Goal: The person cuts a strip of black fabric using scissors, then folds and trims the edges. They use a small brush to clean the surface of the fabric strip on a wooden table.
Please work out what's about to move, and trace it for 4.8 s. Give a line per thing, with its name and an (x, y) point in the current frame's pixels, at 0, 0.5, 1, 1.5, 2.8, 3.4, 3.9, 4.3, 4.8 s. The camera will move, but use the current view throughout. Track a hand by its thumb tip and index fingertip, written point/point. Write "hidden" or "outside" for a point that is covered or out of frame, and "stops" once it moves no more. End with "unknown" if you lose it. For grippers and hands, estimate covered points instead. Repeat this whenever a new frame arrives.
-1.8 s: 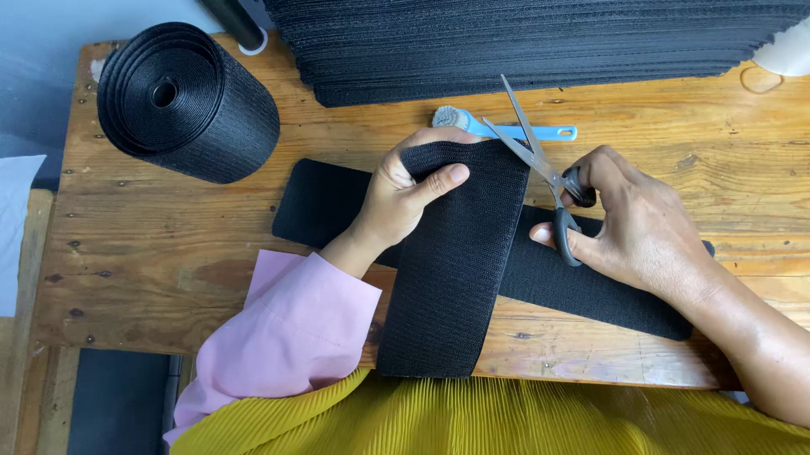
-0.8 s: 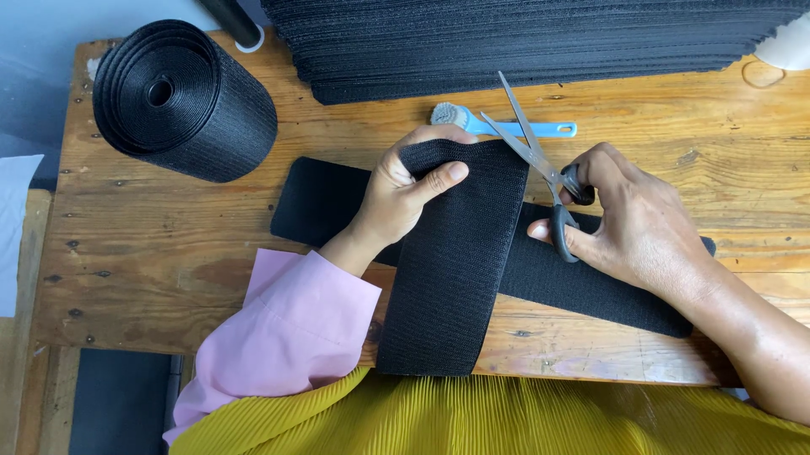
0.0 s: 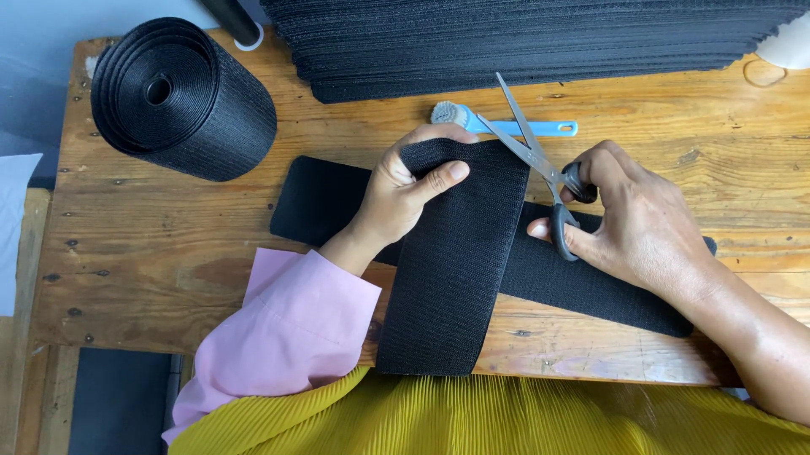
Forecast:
black-handled scissors: (552, 176) (550, 174) (548, 174) (543, 173) (619, 120) (610, 120) (604, 146) (602, 151) (590, 147)
long black fabric strip: (452, 258) (452, 257) (451, 258) (454, 258) (461, 253) (464, 254) (464, 252) (467, 254) (458, 242)
left hand: (463, 165)/(469, 143) (464, 165)/(470, 144) (464, 166)/(470, 145) (463, 165)/(469, 143) (469, 172)/(477, 135) (471, 172)/(476, 139) (470, 173)/(466, 151) (473, 175)/(465, 156) (440, 135)/(448, 119)
right hand: (534, 230)/(582, 191) (533, 230)/(583, 189) (532, 229)/(581, 188) (533, 229)/(583, 191) (596, 166)/(643, 152) (634, 150)/(666, 130) (640, 168)/(664, 138) (644, 182)/(665, 133) (624, 162)/(646, 121)

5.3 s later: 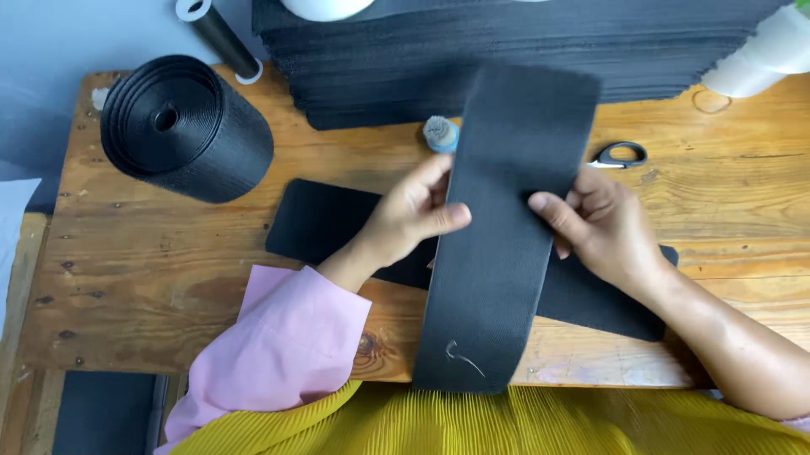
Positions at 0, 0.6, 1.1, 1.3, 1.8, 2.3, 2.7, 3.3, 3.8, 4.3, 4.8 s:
long black fabric strip: (502, 227) (637, 179) (647, 175) (646, 193) (636, 154) (636, 170) (615, 177) (617, 172) (619, 183) (619, 180) (634, 169)
left hand: (477, 212)/(480, 155) (475, 295)/(491, 276) (481, 247)/(490, 226) (486, 234)/(489, 207) (524, 238)/(531, 181) (556, 234)/(571, 219) (541, 232)/(529, 221) (523, 218)/(526, 196) (528, 219)/(528, 219) (511, 219)/(511, 224) (521, 212)/(510, 203)
right hand: (530, 199)/(556, 220) outside/(797, 43) outside/(795, 34) (721, 202)/(721, 110) (741, 134)/(715, 94) (722, 148)/(664, 124) (692, 156)/(627, 150) (686, 166)/(629, 148) (674, 179)/(613, 170) (685, 176)/(625, 154) (689, 177)/(644, 140)

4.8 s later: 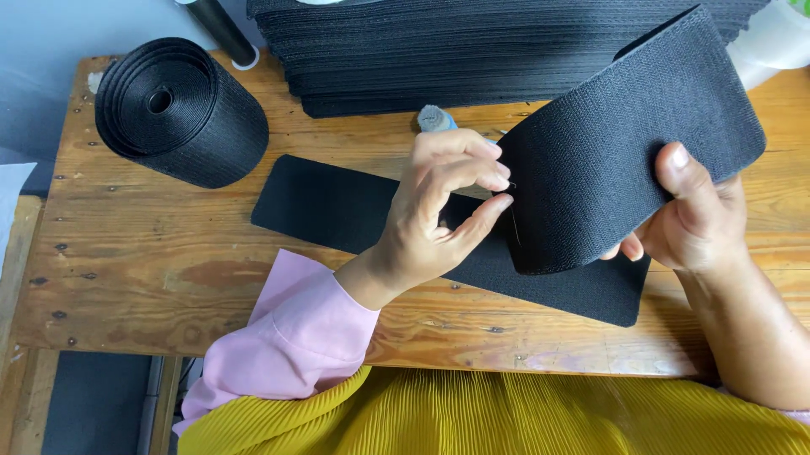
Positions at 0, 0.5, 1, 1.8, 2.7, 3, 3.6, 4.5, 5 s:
long black fabric strip: (620, 152) (620, 154) (622, 156) (619, 151) (623, 156) (622, 152) (622, 149) (630, 136) (628, 142)
left hand: (508, 191)/(496, 179) (501, 195)/(493, 187) (500, 200)/(495, 195) (492, 205)/(489, 204) (496, 203)/(490, 206) (491, 205)/(488, 204) (488, 195)/(471, 199) (494, 182)/(488, 172) (491, 182)/(487, 173)
right hand: (671, 157)/(631, 124) (654, 170)/(605, 142) (661, 172)/(605, 144) (662, 170)/(606, 143) (660, 181)/(604, 147) (660, 177)/(611, 137) (669, 163)/(619, 127) (670, 156)/(627, 122) (662, 168)/(622, 132)

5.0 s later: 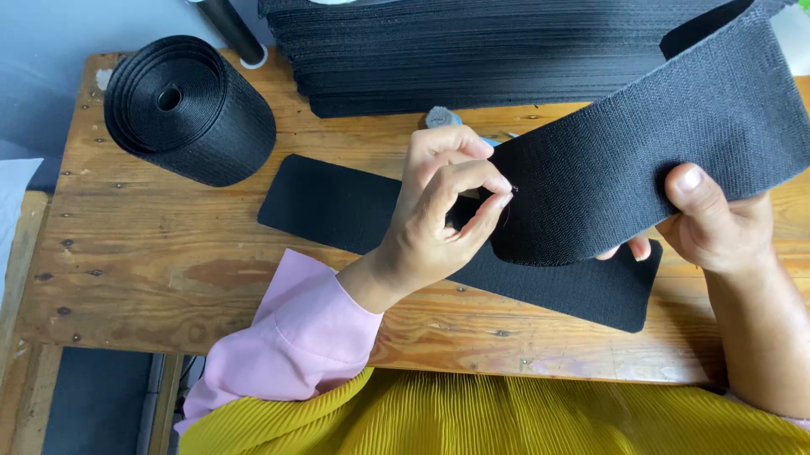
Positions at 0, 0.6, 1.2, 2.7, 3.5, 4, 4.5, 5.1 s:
long black fabric strip: (643, 149) (643, 150) (645, 154) (638, 138) (663, 108) (708, 83) (582, 204) (458, 277)
left hand: (502, 188)/(500, 179) (491, 186)/(507, 194) (502, 202)/(516, 210) (485, 197)/(474, 209) (459, 219)/(444, 167) (466, 265)/(479, 268) (457, 172)/(496, 189) (450, 157)/(453, 140)
right hand: (677, 176)/(636, 139) (667, 186)/(617, 175) (670, 186)/(622, 201) (683, 150)/(645, 126) (761, 91)/(689, 99) outside/(720, 132) (607, 200)/(542, 199) (496, 313)/(448, 320)

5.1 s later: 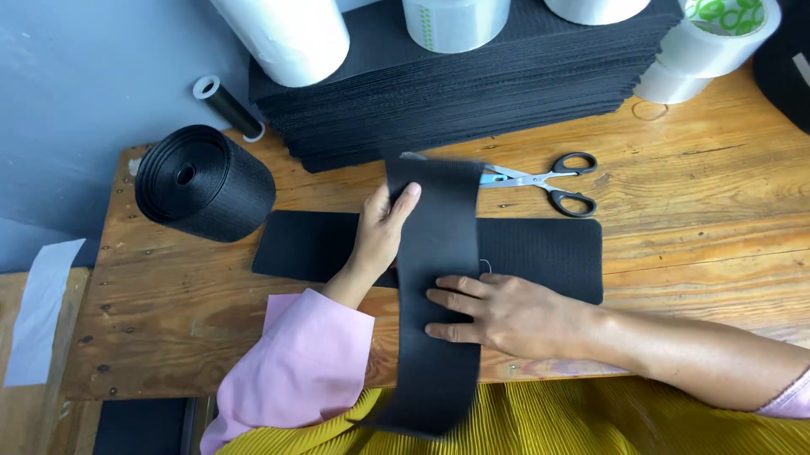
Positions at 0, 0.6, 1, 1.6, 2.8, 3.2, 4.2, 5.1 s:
black-handled scissors: (538, 181) (538, 181) (538, 181) (538, 181) (538, 181) (538, 181) (542, 165) (578, 145)
long black fabric strip: (438, 291) (437, 306) (431, 283) (433, 296) (441, 325) (435, 321) (442, 303) (439, 303)
black fabric strip with gold logo: (487, 253) (487, 253) (487, 253) (500, 203) (418, 196) stops
left hand: (418, 189)/(420, 175) (428, 209)/(422, 210) (388, 174)/(389, 153) (426, 196)/(427, 176) (445, 215)/(441, 227) (458, 233)/(444, 234) (452, 229)/(440, 229) (446, 226)/(441, 223)
right hand: (472, 318)/(432, 329) (489, 222)/(501, 188) (485, 247)/(496, 203) (502, 246)/(502, 212) (493, 217)/(493, 238) (492, 218)/(501, 238) (594, 182)/(579, 152) (630, 139)/(618, 128)

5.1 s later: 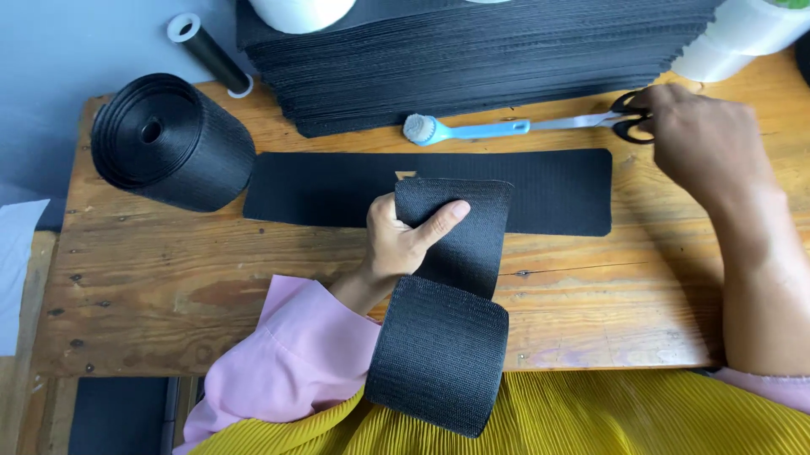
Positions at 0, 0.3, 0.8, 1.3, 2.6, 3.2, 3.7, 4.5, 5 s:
black-handled scissors: (605, 120) (638, 90) (580, 156) (514, 191) stops
long black fabric strip: (449, 291) (441, 306) (439, 299) (443, 299) (450, 302) stops
left hand: (461, 206)/(454, 202) (448, 201)/(439, 196) (419, 178)/(416, 167) (420, 183)/(418, 173) (424, 187)/(423, 182) (427, 188)/(427, 199) stops
right hand: (660, 117)/(646, 103) (679, 97)/(688, 68) (569, 194)/(575, 155) (514, 243)/(542, 208) (510, 244)/(542, 210) (510, 244)/(541, 210) (513, 242)/(543, 206) stops

